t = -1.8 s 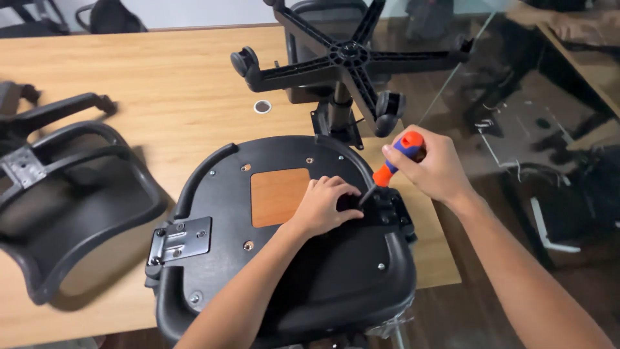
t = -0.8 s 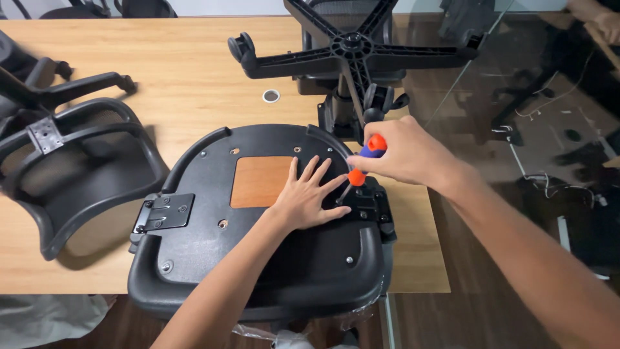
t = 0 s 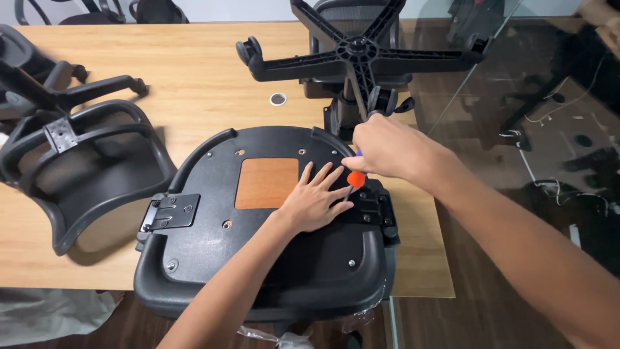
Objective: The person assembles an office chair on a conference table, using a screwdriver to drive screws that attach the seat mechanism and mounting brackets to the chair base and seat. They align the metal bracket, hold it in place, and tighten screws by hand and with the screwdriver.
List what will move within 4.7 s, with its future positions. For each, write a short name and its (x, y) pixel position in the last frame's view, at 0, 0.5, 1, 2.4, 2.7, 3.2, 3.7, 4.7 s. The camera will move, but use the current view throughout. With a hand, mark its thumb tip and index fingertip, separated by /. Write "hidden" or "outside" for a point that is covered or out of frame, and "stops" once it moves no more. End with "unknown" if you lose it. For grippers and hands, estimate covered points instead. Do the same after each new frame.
orange and blue screwdriver: (357, 176) (354, 179) (357, 176) (340, 171) (344, 170) (346, 178) (357, 172) (353, 181)
small dark screw: hidden hidden hidden hidden hidden hidden (345, 198) (337, 210)
left hand: (350, 207)/(349, 189) (349, 206)/(348, 189) (355, 213)/(349, 185) (346, 209)/(349, 191) (338, 200)/(345, 193) (344, 203)/(347, 197) (340, 207)/(344, 197) (333, 221)/(339, 173)
right hand: (348, 165)/(373, 154) (343, 160)/(369, 157) (349, 157)/(362, 157) (328, 155)/(337, 159) (332, 144)/(353, 146) (345, 172)/(350, 156) (350, 158)/(377, 143) (347, 167)/(357, 156)

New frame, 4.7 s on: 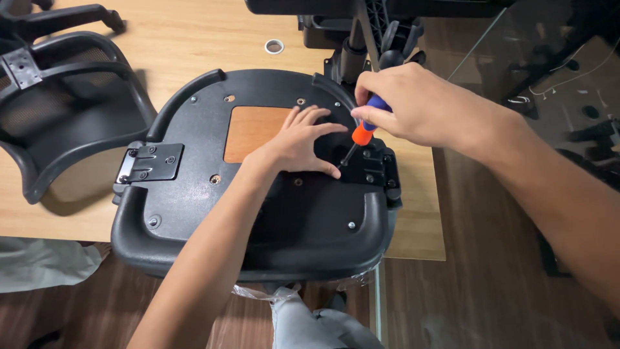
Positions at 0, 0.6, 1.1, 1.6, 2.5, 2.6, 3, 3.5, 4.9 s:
left hand: (334, 179)/(345, 128) (335, 173)/(329, 117) (334, 163)/(328, 117) stops
right hand: (360, 115)/(371, 103) (367, 122)/(365, 102) (361, 114)/(364, 99) (348, 98)/(378, 83) (356, 97)/(389, 91) (358, 101)/(385, 93) (376, 120)/(367, 108) (361, 103)/(376, 89) (344, 108)/(363, 98)

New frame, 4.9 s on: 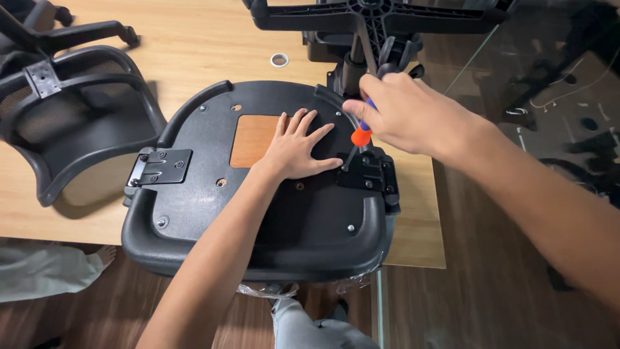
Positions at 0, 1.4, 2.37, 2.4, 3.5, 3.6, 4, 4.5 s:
left hand: (338, 166)/(330, 125) (337, 163)/(328, 123) (337, 162)/(329, 123) (337, 162)/(329, 123) (337, 176)/(343, 166) stops
right hand: (346, 114)/(364, 105) (352, 125)/(369, 103) (372, 114)/(369, 105) (374, 116)/(366, 107) (352, 117)/(368, 104) (356, 108)/(380, 101) (376, 124)/(353, 102) (348, 115)/(366, 100)

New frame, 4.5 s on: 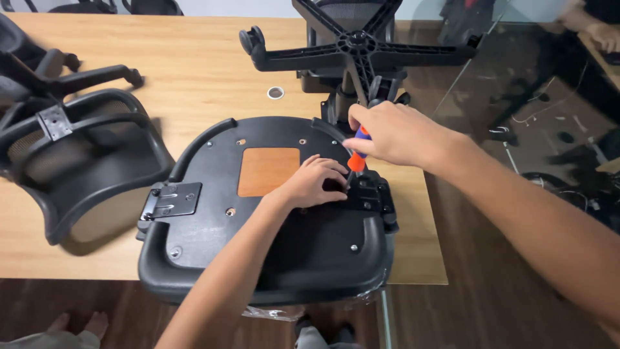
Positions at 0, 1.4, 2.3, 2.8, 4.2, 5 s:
orange and blue screwdriver: (357, 160) (349, 158) (350, 156) (362, 149) (417, 146) (412, 163)
left hand: (342, 200)/(343, 189) (340, 197)/(344, 187) (344, 199)/(345, 190) (351, 193)/(346, 184) (381, 158)/(382, 158) (385, 165)/(386, 166)
right hand: (348, 146)/(364, 131) (348, 142)/(352, 128) (363, 145)/(347, 137) (371, 139)/(365, 125) (424, 148)/(433, 141) (418, 167)/(420, 164)

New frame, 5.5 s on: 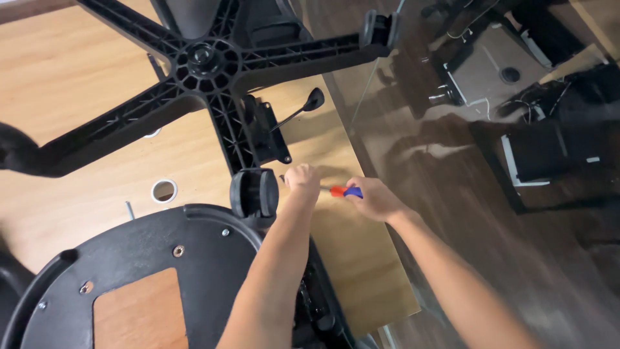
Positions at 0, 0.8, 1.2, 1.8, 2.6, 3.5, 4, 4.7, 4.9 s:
orange and blue screwdriver: (339, 191) (303, 207) (292, 283) (274, 328) (275, 304) (250, 337) outside outside (255, 341)
small dark screw: hidden hidden hidden hidden (269, 320) (257, 337) (260, 338) stops
left hand: (308, 184)/(309, 179) (257, 227)/(264, 221) (275, 269)/(286, 262) (264, 308)/(271, 290) (267, 318)/(274, 306) (264, 322)/(268, 311) (274, 320)/(278, 311) (273, 315)/(274, 308) (269, 311)/(274, 304)
right hand: (347, 196)/(348, 188) (307, 176)/(331, 172) (284, 241)/(319, 237) (258, 293)/(304, 284) (255, 280)/(317, 277) (228, 295)/(252, 287) (194, 280)/(208, 307) (168, 323)/(208, 339) (226, 281)/(242, 300)

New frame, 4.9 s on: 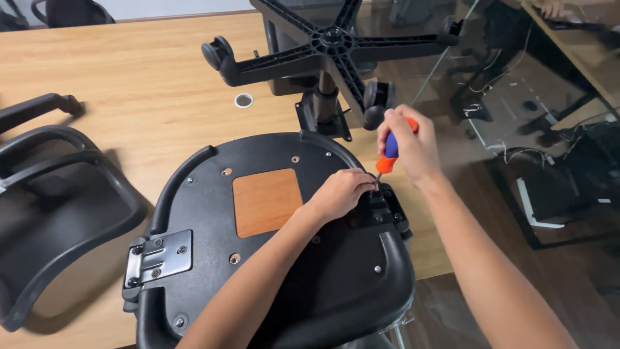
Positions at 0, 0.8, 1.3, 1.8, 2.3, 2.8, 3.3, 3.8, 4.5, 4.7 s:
small dark screw: (376, 187) (373, 193) stops
left hand: (371, 186)/(373, 186) (373, 196)/(373, 189) (367, 198)/(370, 192) stops
right hand: (385, 116)/(386, 135) (398, 122)/(420, 134) (405, 151)/(406, 143) (392, 136)/(415, 139) (403, 162)/(391, 155) (388, 152)/(402, 145) (385, 140)/(407, 139) (401, 166)/(380, 155) (401, 160)/(385, 152) (378, 150)/(394, 137)

